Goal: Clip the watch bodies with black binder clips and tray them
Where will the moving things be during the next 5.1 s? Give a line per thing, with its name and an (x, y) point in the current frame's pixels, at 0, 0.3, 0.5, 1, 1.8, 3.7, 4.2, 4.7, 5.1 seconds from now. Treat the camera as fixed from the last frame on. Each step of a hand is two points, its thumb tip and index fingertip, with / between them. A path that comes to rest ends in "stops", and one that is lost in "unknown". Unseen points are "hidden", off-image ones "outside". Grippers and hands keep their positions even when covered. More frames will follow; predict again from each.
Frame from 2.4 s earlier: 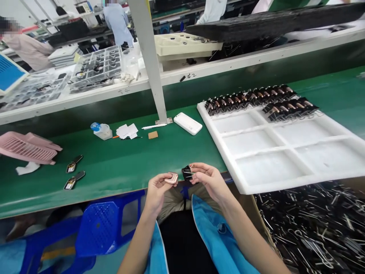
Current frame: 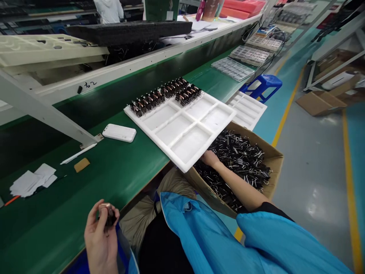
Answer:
rose-gold watch body: (105, 209) (112, 204) (111, 205) (107, 232) (126, 222) hidden hidden hidden hidden
black binder clip: (109, 218) (115, 214) (110, 218) (94, 243) (117, 230) hidden hidden hidden hidden
black binder clip: hidden hidden (216, 148) (136, 216) (135, 216) hidden hidden hidden hidden
rose-gold watch body: outside outside outside outside outside outside outside outside (91, 255)
left hand: (106, 204)/(103, 201) (111, 203)/(111, 195) (110, 206)/(110, 200) (106, 235)/(112, 218) (129, 223)/(133, 210) (87, 221)/(79, 215) outside outside (104, 251)/(92, 246)

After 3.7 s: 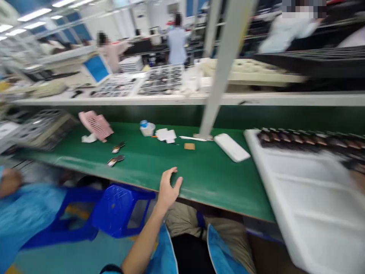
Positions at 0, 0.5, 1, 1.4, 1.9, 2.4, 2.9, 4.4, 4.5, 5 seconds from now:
rose-gold watch body: (113, 162) (113, 162) (124, 170) (177, 201) (182, 198) (183, 207) (190, 215) (197, 217) stops
left hand: (178, 178)/(176, 170) (112, 172)/(101, 166) (127, 171)/(123, 167) (178, 206)/(175, 195) (184, 203)/(180, 192) (179, 198)/(184, 202) (187, 209)/(184, 215) (192, 222)/(190, 222) (193, 222)/(190, 223) (195, 224)/(192, 222)

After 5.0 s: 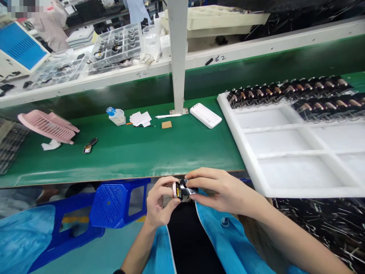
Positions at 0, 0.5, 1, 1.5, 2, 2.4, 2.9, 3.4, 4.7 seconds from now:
left hand: (178, 199)/(176, 197) (180, 200)/(176, 197) (180, 200)/(176, 197) (180, 201)/(177, 197) (181, 200)/(177, 197) (180, 201)/(177, 197) (180, 200)/(177, 196) (182, 199)/(178, 197) (185, 204)/(181, 201)
right hand: (191, 193)/(186, 190) (187, 196)/(185, 188) (186, 199)/(183, 189) (185, 199)/(184, 189) (185, 199)/(183, 190) (185, 198)/(183, 191) (184, 198)/(181, 190) (185, 196)/(181, 190) (186, 192)/(182, 192)

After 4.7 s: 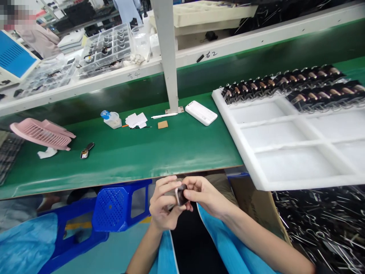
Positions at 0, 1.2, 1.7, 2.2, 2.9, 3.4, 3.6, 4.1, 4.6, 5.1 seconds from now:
rose-gold watch body: (180, 195) (191, 185) (192, 184) (193, 186) (157, 173) (110, 167) (110, 164) stops
white wiping cloth: (139, 56) (139, 56) (139, 56) (139, 56) (139, 56) (139, 56) (139, 56) (131, 46) (124, 88) (119, 115)
left hand: (183, 205)/(179, 202) (187, 186)/(190, 182) (188, 186)/(192, 181) (191, 190)/(189, 190) (155, 173)/(159, 172) (105, 167)/(111, 165) (107, 160)/(113, 160) stops
right hand: (183, 193)/(180, 192) (191, 186)/(188, 181) (193, 185)/(189, 182) (195, 189)/(191, 186) (157, 174)/(158, 175) (145, 155)/(147, 157) (140, 139)/(141, 140) (125, 44)/(123, 47) unknown

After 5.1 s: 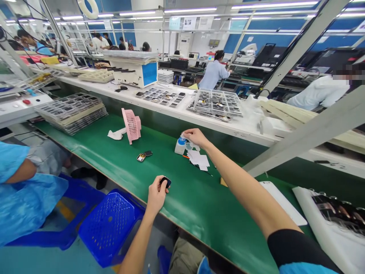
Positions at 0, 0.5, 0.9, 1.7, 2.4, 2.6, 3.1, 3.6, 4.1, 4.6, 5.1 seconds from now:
rose-gold watch body: (165, 183) (166, 183) (166, 182) (175, 213) (230, 263) (231, 260) outside (230, 252) (226, 247) (240, 254) (230, 245)
white wiping cloth: (189, 142) (192, 147) (193, 144) (202, 180) outside outside outside outside outside outside outside
left hand: (168, 180)/(167, 180) (168, 180)/(168, 181) (167, 179)/(166, 179) (174, 212)/(175, 207) (236, 273)/(232, 258) (240, 273)/(234, 259) outside/(249, 263) (236, 251)/(229, 242) (232, 247)/(225, 238) (246, 246)/(236, 243) (234, 239)/(227, 243)
right hand: (182, 135)/(183, 136) (180, 139)/(182, 139) (180, 140)/(183, 139) (193, 163)/(194, 166) outside/(250, 271) outside outside outside outside (282, 270)/(267, 267) (269, 251)/(257, 247)

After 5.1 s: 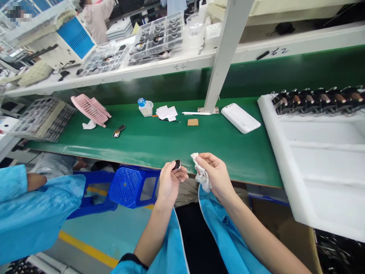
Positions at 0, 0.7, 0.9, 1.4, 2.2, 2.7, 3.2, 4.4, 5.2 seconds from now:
rose-gold watch body: (176, 165) (160, 172) (153, 170) (154, 168) (202, 156) (202, 162) (195, 161) (195, 163) (192, 162)
white wiping cloth: (201, 173) (201, 158) (181, 118) (181, 43) (185, 40) (188, 37) (188, 37) (188, 37) hidden
black binder clip: hidden hidden hidden hidden hidden hidden (282, 193) (206, 163) (199, 169)
left hand: (177, 160)/(177, 165) (160, 168)/(157, 169) (153, 167)/(152, 167) (154, 168)/(153, 165) (207, 154)/(201, 151) (208, 165)/(203, 158) (201, 170)/(196, 160) (198, 162)/(194, 156) (196, 164)/(190, 152)
right hand: (195, 157)/(197, 158) (196, 140)/(200, 139) (173, 103)/(179, 101) (176, 52)/(176, 32) outside outside (276, 188)/(266, 182) (215, 164)/(204, 164) (252, 210)/(234, 188)

